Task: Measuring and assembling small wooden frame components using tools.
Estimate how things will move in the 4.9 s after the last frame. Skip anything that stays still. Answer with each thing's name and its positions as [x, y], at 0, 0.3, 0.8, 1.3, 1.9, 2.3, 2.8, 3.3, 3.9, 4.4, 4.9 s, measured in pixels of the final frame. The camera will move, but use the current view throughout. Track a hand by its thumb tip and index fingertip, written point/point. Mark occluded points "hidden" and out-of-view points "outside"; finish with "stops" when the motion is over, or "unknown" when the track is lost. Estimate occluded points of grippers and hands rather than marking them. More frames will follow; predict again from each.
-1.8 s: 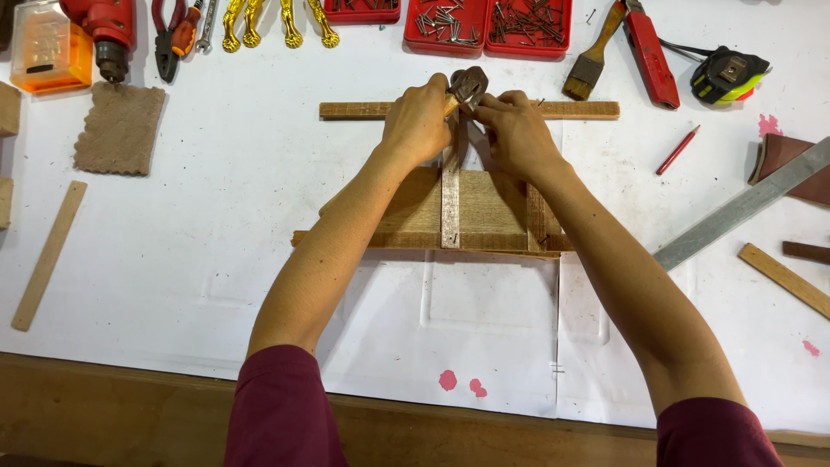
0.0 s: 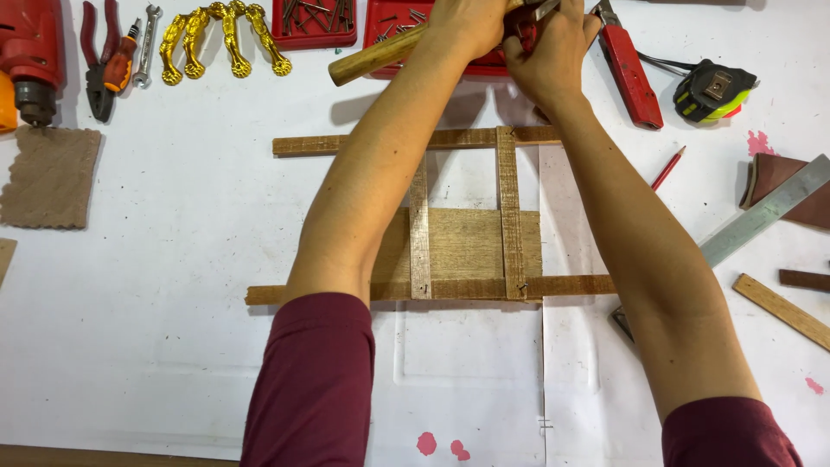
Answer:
claw hammer with wooden handle: [409, 47] [471, 9] [403, 67] [411, 70] [411, 72] [394, 76] [392, 85] [389, 81] [397, 84] stops
small metal nail: hidden hidden [431, 91] [426, 98] [426, 102] [420, 103] [418, 110] [417, 107] stops
left hand: [494, 20]/[498, 7] [463, 29]/outside [396, 100]/[398, 85] [400, 105]/[406, 85] [401, 106]/[403, 90] [405, 98]/[396, 88] [400, 99]/[391, 88] [398, 94]/[388, 88] [401, 99]/[391, 87] [405, 104]/[391, 86] [402, 102]/[385, 93]
right hand: [521, 43]/[533, 10] [481, 40]/[486, 18] [446, 82]/[450, 77] [442, 93]/[446, 89] [441, 96]/[445, 89] [427, 97]/[430, 90] [426, 102]/[427, 97] [422, 111]/[426, 98] [424, 104]/[433, 67] [423, 105]/[431, 66] [419, 111]/[430, 68]

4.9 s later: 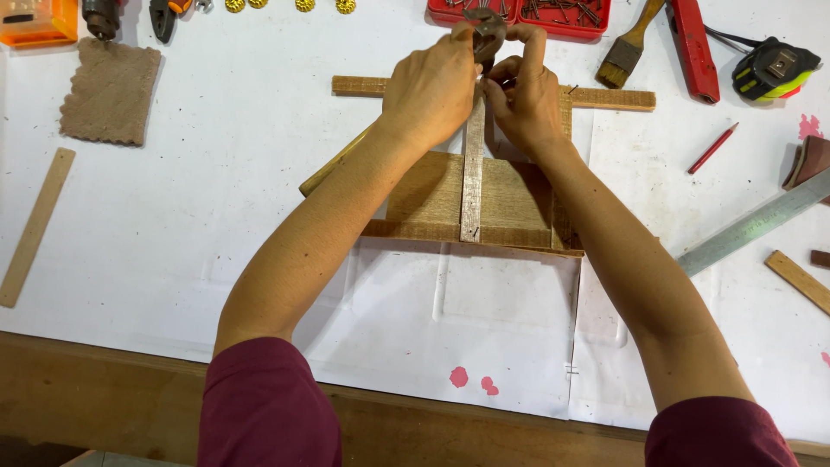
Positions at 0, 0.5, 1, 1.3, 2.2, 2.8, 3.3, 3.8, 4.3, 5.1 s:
small metal nail: [481, 79] [483, 82] hidden hidden [481, 91] stops
left hand: [476, 68]/[459, 57] [479, 58]/[466, 46] [479, 68]/[465, 57] [477, 72]/[466, 58] [476, 67]/[464, 54] [476, 64]/[464, 62] [476, 72]/[465, 63] [477, 69]/[465, 66] [473, 83]/[459, 80] [476, 55]/[463, 45]
right hand: [487, 80]/[510, 34] [487, 84]/[508, 41] [489, 83]/[508, 42] [491, 83]/[508, 43] [485, 91]/[504, 52] [484, 90]/[505, 54] [486, 90]/[505, 57] [483, 91]/[504, 58] [484, 89]/[504, 59] [489, 99]/[505, 47]

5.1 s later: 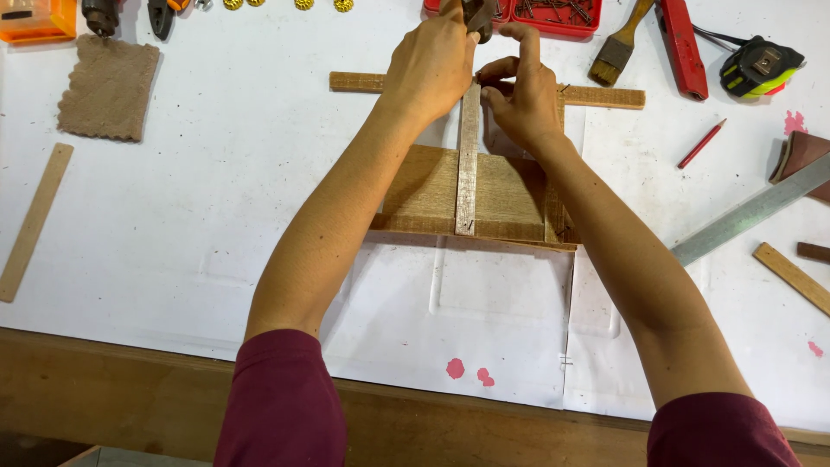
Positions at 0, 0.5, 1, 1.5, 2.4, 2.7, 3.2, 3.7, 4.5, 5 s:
claw hammer with wooden handle: [475, 18] [467, 41] [479, 46] [483, 41] [472, 41] [469, 48] [442, 72] [275, 68] [254, 16] [250, 12]
small metal nail: [476, 82] [475, 82] [477, 81] [480, 78] [475, 77] [489, 58] stops
left hand: [472, 40]/[459, 29] [469, 61]/[455, 60] [475, 65]/[461, 55] [475, 62]/[463, 49] [465, 72]/[453, 68] [468, 71]/[455, 58] [440, 89]/[432, 52] [343, 51]/[345, 9] [305, 25]/outside [314, 25]/outside
right hand: [485, 86]/[502, 32] [480, 83]/[506, 21] [482, 80]/[509, 20] [483, 79]/[510, 20] [477, 82]/[506, 26] [481, 84]/[492, 50] [458, 82]/[468, 27] [366, 78]/[350, 7] [327, 41]/[316, 15] [332, 50]/[311, 15]

